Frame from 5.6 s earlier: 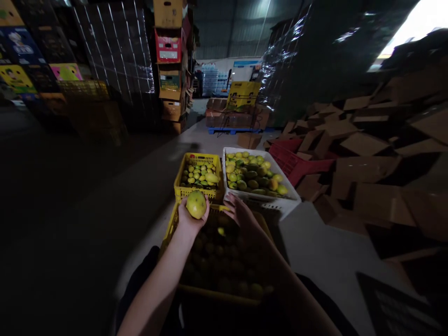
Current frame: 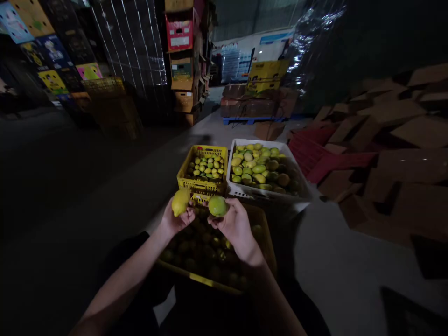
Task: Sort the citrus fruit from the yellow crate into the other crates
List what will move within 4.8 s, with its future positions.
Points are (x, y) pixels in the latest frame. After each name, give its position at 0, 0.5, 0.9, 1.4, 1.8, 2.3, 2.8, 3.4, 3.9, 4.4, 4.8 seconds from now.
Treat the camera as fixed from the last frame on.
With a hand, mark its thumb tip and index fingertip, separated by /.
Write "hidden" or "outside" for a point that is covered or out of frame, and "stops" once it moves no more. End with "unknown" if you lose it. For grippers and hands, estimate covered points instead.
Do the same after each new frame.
small green lemon: (218, 206) (234, 203) (224, 199) (219, 201) (217, 200) (223, 201) (220, 206) (212, 202) (210, 196) (202, 197) (201, 190)
large bright yellow lemon: (181, 202) (194, 195) (195, 199) (192, 198) (196, 197) (197, 202) (201, 209) (193, 201) (198, 204) (212, 203) (223, 195)
left hand: (181, 193)/(192, 193) (190, 182)/(202, 181) (192, 184)/(204, 186) (186, 189)/(192, 187) (192, 188)/(198, 186) (194, 185)/(200, 191) (198, 191)/(209, 199) (190, 188)/(198, 188) (188, 189)/(202, 192) (203, 186)/(207, 189) (208, 199)/(202, 181)
right hand: (225, 197)/(216, 199) (238, 189)/(221, 193) (231, 192)/(224, 191) (224, 189)/(217, 198) (221, 188)/(215, 194) (237, 191)/(222, 191) (233, 196)/(218, 197) (217, 194)/(213, 193) (193, 214)/(210, 186) (203, 208)/(214, 189) (213, 199)/(225, 185)

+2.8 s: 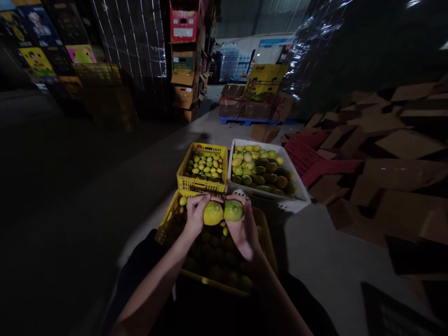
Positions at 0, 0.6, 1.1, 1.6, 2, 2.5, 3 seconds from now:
small green lemon: (233, 210) (224, 205) (221, 199) (211, 199) (213, 193) (216, 195) (212, 191)
large bright yellow lemon: (213, 213) (201, 203) (206, 206) (223, 206) (235, 198) (235, 197) (232, 198)
left hand: (210, 194)/(221, 202) (198, 188)/(207, 189) (196, 189)/(210, 193) (213, 188)/(216, 191) (221, 203)/(213, 182) (220, 205)/(219, 185) (206, 189)/(209, 187)
right hand: (247, 200)/(230, 200) (230, 197)/(224, 196) (203, 217)/(220, 188) (213, 211)/(225, 192) (224, 202)/(237, 188) (225, 202)/(241, 189) (240, 198)/(235, 193)

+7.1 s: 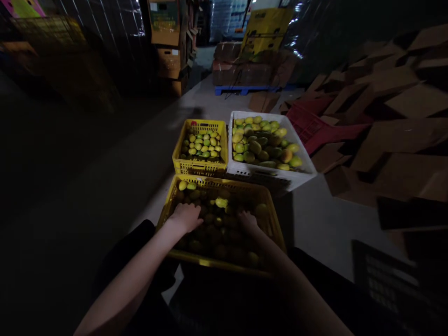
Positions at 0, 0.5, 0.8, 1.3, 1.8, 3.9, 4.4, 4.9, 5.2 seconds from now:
oval yellow-green lemon: hidden hidden (257, 198) (290, 203) (317, 208) (348, 213) (280, 211) (253, 210) (255, 202)
large pale bumpy lemon: hidden hidden hidden hidden hidden hidden (219, 193) (216, 186) (213, 184)
left hand: (202, 220)/(199, 215) (202, 215)/(197, 208) (207, 236)/(203, 229) (223, 220)/(220, 212) (229, 212)/(227, 207) unknown
right hand: (238, 220)/(238, 216) (240, 211)/(238, 206) (248, 204)/(253, 187) (286, 206)/(282, 191) (311, 206)/(307, 195) (344, 212)/(333, 196) (289, 201)/(269, 207) (258, 186)/(245, 206) (260, 181)/(250, 192)

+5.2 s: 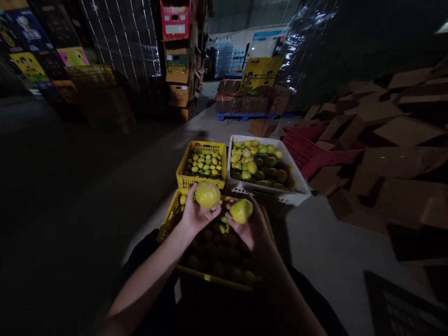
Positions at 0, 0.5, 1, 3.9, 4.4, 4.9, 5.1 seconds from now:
oval yellow-green lemon: (241, 211) (240, 211) (234, 213) hidden hidden (230, 264) (230, 256)
large pale bumpy lemon: (207, 194) (198, 204) hidden (186, 287) (181, 290) (190, 258) (194, 249)
right hand: (245, 193)/(236, 202) (243, 193)/(235, 200) (241, 197)/(230, 190) unknown

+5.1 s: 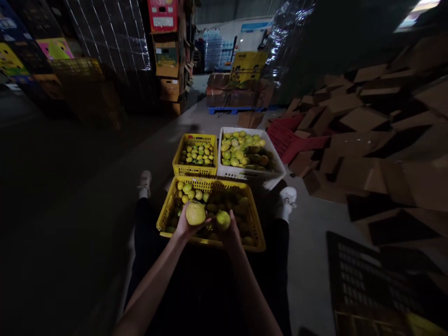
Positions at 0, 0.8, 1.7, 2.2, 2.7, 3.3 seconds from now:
oval yellow-green lemon: (223, 220) (193, 157) hidden hidden hidden hidden
large pale bumpy lemon: (195, 214) (185, 261) (217, 221) (243, 190) (267, 163) (267, 163)
left hand: (188, 202)/(198, 205) (184, 248)/(189, 247) (213, 209)/(217, 214) (247, 165)/(245, 165) (185, 227)/(183, 235) (182, 223)/(181, 229)
right hand: (229, 210)/(221, 212) (205, 169)/(200, 170) (224, 234)/(220, 235) (225, 237)/(220, 237) (223, 234)/(221, 236) (228, 227)/(230, 221)

